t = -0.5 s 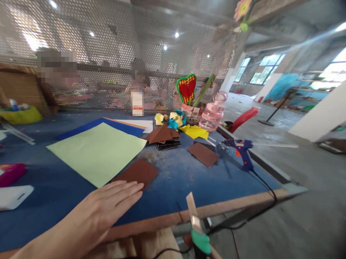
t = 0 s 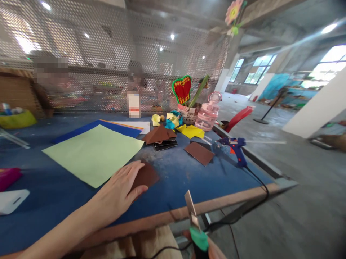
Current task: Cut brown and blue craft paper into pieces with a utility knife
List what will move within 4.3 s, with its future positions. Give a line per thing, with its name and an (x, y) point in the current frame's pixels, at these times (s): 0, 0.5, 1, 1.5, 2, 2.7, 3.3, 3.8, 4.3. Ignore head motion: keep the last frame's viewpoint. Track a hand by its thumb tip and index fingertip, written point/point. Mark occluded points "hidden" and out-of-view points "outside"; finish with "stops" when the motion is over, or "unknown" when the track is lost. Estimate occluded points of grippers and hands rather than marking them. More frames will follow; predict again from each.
green and black utility knife: hidden (201, 239) (186, 240) (189, 239) (184, 244) (191, 236) (192, 233) (189, 236) (187, 236)
brown craft paper sheet: (142, 178) (142, 204) (132, 209) (138, 200) (146, 201) (153, 202) stops
left hand: (146, 186)/(145, 166) (132, 204)/(149, 180) (131, 197)/(137, 185) (137, 195)/(136, 202) (146, 191)/(143, 202) (149, 203)/(171, 195) (148, 205)/(167, 192) stops

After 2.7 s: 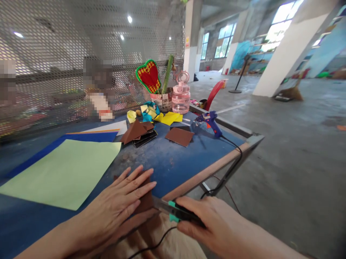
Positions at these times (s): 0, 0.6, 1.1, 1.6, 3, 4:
green and black utility knife: (180, 213) (180, 211) (179, 214) (178, 214) (172, 221) (168, 223)
left hand: (136, 200)/(155, 185) (136, 202)/(152, 184) (137, 202)/(150, 183) (137, 202)/(151, 183) (138, 201)/(150, 181) (133, 199)/(152, 171)
right hand: (181, 224)/(177, 219) (180, 224)/(180, 219) (178, 225)/(178, 219) (178, 225)/(179, 222) (171, 233)/(175, 232) (168, 237)/(169, 232)

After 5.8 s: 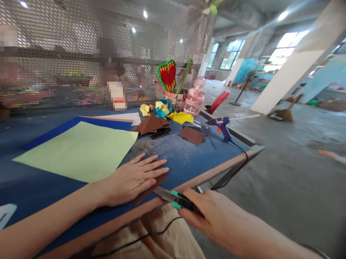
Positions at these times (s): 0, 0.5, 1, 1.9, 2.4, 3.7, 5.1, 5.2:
green and black utility knife: (183, 201) (181, 205) (179, 209) (176, 216) (198, 159) hidden (184, 153) (184, 153)
brown craft paper sheet: (150, 186) (150, 186) (149, 186) (148, 186) (147, 181) (128, 183) hidden hidden
brown craft paper piece: hidden hidden hidden hidden hidden (122, 148) (185, 128) (185, 132)
right hand: (184, 212)/(184, 209) (182, 215)/(183, 211) (180, 219)/(181, 215) (178, 229)/(179, 223) (197, 166)/(194, 159) (139, 152)/(144, 152) (197, 117)/(199, 119) (198, 116)/(198, 115)

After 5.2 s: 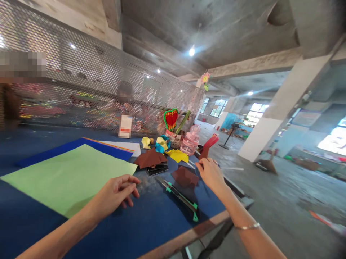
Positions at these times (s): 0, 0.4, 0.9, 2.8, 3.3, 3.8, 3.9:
green and black utility knife: (180, 197) (180, 197) (180, 197) (173, 187) (156, 199) (144, 214) (146, 214)
brown craft paper sheet: hidden (139, 168) (128, 155) (120, 171) (125, 176) (131, 180) (132, 180)
left hand: (142, 185)/(140, 185) (128, 162)/(135, 163) (114, 154)/(118, 156) (122, 163)/(125, 166) (129, 169)/(132, 170) unknown
right hand: (193, 160)/(193, 159) (145, 182)/(142, 172) (129, 169)/(130, 159) (168, 187)/(170, 187) (158, 197)/(151, 198) (145, 199)/(140, 213) (144, 201)/(140, 214)

